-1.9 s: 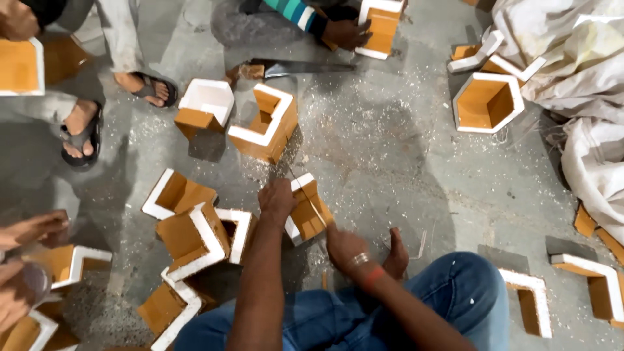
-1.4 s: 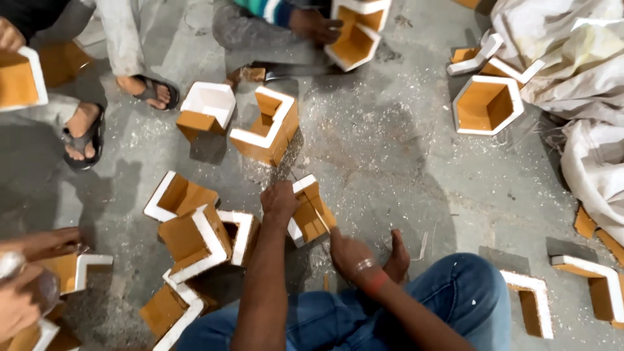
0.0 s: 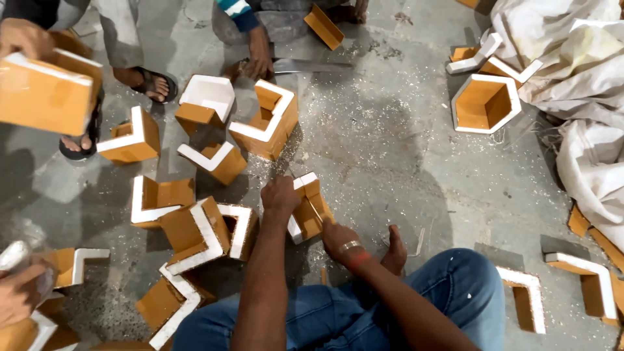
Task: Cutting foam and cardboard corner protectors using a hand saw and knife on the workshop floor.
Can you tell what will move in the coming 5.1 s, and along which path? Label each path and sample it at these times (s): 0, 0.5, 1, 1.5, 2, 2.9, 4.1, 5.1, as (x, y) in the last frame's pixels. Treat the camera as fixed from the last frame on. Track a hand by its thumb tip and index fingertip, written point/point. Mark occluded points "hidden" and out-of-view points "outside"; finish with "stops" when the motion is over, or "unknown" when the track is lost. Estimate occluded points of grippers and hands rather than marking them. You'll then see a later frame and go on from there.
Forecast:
long knife with pale handle: (314, 211) (314, 212) (321, 225) (337, 241) (341, 227) (321, 217) (309, 202) (313, 210)
foam and cardboard corner protector: (307, 207) (305, 204) (304, 204) (301, 201) (299, 190) stops
left hand: (291, 191)/(289, 186) (289, 193)/(285, 184) (291, 196)/(281, 179) (292, 191)/(274, 160) (309, 223)/(304, 209) (300, 207)/(294, 197) (308, 206)/(297, 192) (297, 206)/(288, 194)
right hand: (327, 230)/(330, 227) (327, 236)/(330, 229) (343, 262)/(345, 253) (364, 282)/(367, 272) (368, 263)/(371, 257) (344, 253)/(347, 244) (328, 229)/(330, 226) (333, 241)/(336, 238)

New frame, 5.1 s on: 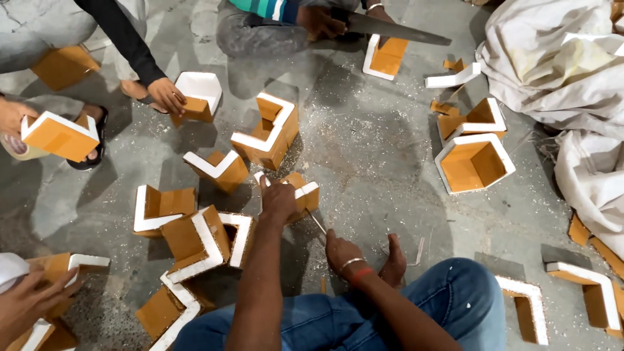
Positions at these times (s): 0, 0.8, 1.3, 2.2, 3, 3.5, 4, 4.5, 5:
long knife with pale handle: (312, 216) (325, 233) (325, 229) hidden (520, 190) (495, 217) (398, 203) (349, 220) (353, 225)
foam and cardboard corner protector: (293, 195) (302, 207) (301, 199) (482, 198) (226, 228) (214, 247) stops
foam and cardboard corner protector: (474, 163) (474, 163) (474, 163) (474, 163) (477, 164) (284, 179) (285, 202) (287, 198) (302, 209)
left hand: (296, 212)/(288, 200) (312, 182)/(286, 176) (310, 177)/(290, 175) (480, 229)/(470, 186) (229, 229)/(218, 226) (303, 206)/(300, 175) (281, 216)/(272, 202) (268, 211)/(249, 186) (285, 201)/(273, 184)
right hand: (331, 247)/(335, 244) (347, 263)/(354, 260) (352, 267)/(356, 262) (393, 229)/(383, 223) (528, 217)/(520, 212) (510, 262)/(502, 253) (414, 247)/(407, 237) (367, 258)/(366, 250) (369, 264)/(371, 260)

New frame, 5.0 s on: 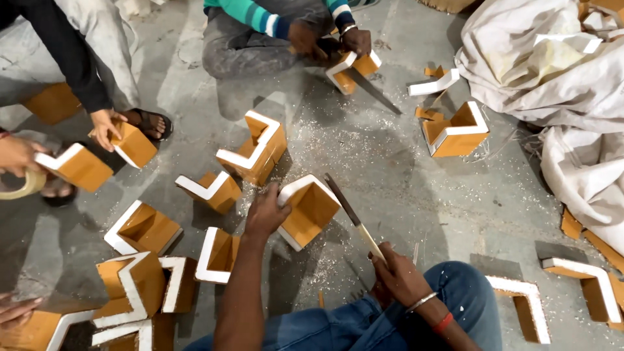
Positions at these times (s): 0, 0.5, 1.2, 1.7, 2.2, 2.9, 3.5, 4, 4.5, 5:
long knife with pale handle: (357, 223) (316, 227) (302, 228) (304, 228) (301, 229) (291, 220) (303, 232) (307, 240) (309, 245) (311, 245)
foam and cardboard corner protector: (306, 211) (292, 230) stops
left hand: (290, 205)/(278, 190) (285, 219)/(274, 198) (282, 219)/(270, 202) (282, 220)/(270, 203) (279, 220)/(271, 212) (278, 223)/(274, 212) (282, 223)/(274, 209) stops
right hand: (374, 260)/(376, 256) (331, 258)/(338, 251) (320, 259)/(327, 255) (319, 259)/(328, 254) (318, 255)/(323, 252) (305, 240)/(310, 238) (316, 253)/(319, 249) (321, 260)/(323, 254) (329, 273)/(331, 262) (327, 269)/(331, 264)

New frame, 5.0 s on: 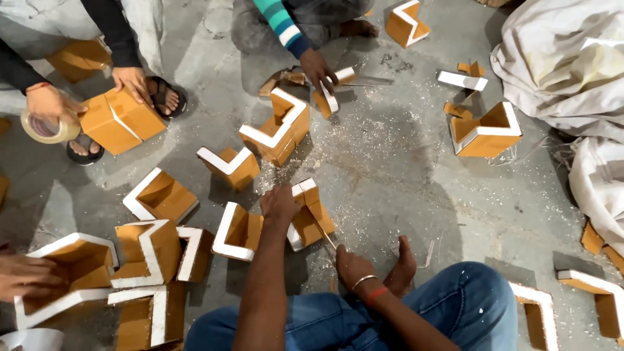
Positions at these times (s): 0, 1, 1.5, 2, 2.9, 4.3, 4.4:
long knife with pale handle: (323, 231) (331, 238) (337, 247) (339, 241) (316, 216) (317, 223) (323, 224)
foam and cardboard corner protector: (307, 214) (302, 209) (296, 207) (297, 216) (296, 205) (304, 205) (309, 215)
left hand: (298, 203)/(289, 191) (292, 200)/(278, 185) (288, 199)/(274, 181) (286, 186)/(274, 183) (308, 218)/(300, 215) (311, 223)/(303, 211) (311, 225)/(302, 209)
right hand: (338, 257)/(341, 252) (350, 272)/(355, 265) (362, 285)/(366, 274) (366, 280)/(371, 272) (335, 248)/(340, 243) (332, 246)/(336, 240) (336, 250)/(341, 242)

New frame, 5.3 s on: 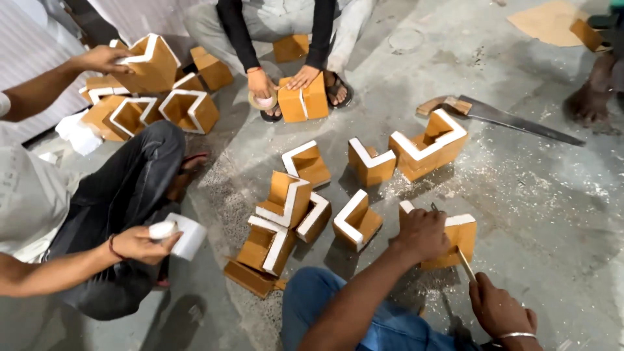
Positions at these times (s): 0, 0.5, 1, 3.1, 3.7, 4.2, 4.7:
long knife with pale handle: (460, 253) (461, 257) (466, 275) hidden outside outside outside
foam and cardboard corner protector: (444, 237) (444, 239) (440, 233) (396, 241) (376, 226) (361, 215) (346, 211)
foam and cardboard corner protector: outside outside outside outside outside (534, 266) (415, 307)
left hand: (448, 236)/(444, 216) (462, 237)/(448, 220) (479, 232)/(455, 216) (405, 248)/(396, 229) unknown
right hand: (474, 288)/(480, 286) (471, 291)/(478, 287) (473, 311)/(483, 313) unknown

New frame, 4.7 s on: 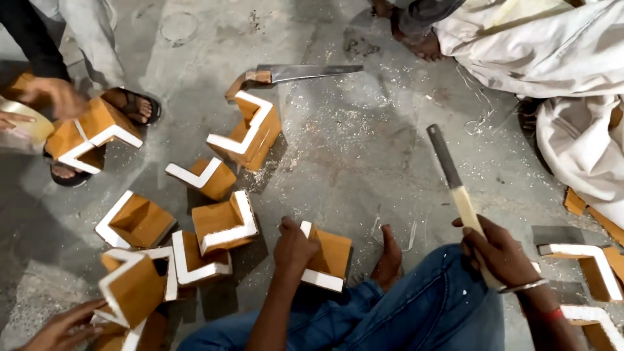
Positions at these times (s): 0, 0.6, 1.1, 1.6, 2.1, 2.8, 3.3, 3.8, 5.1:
long knife with pale handle: (458, 192) (319, 205) (312, 211) (311, 212) (312, 213) (303, 201) (306, 206) (312, 212) (317, 223)
foam and cardboard corner protector: (324, 256) (301, 212) (300, 209) (302, 211) (303, 212) (302, 212) (303, 211) (305, 211) (307, 214)
left hand: (319, 239)/(288, 222) (287, 206)/(271, 193) (286, 201)/(269, 193) (286, 201)/(280, 194) (287, 203)/(283, 196) (288, 204)/(283, 197) (286, 199)/(285, 196) stops
right hand: (467, 230)/(454, 227) (340, 241)/(344, 231) (328, 244)/(334, 235) (326, 246)/(333, 239) (330, 246)/(336, 241) (323, 231)/(327, 223) (323, 238)/(327, 231) (327, 240)/(333, 231) (330, 243)/(332, 237)

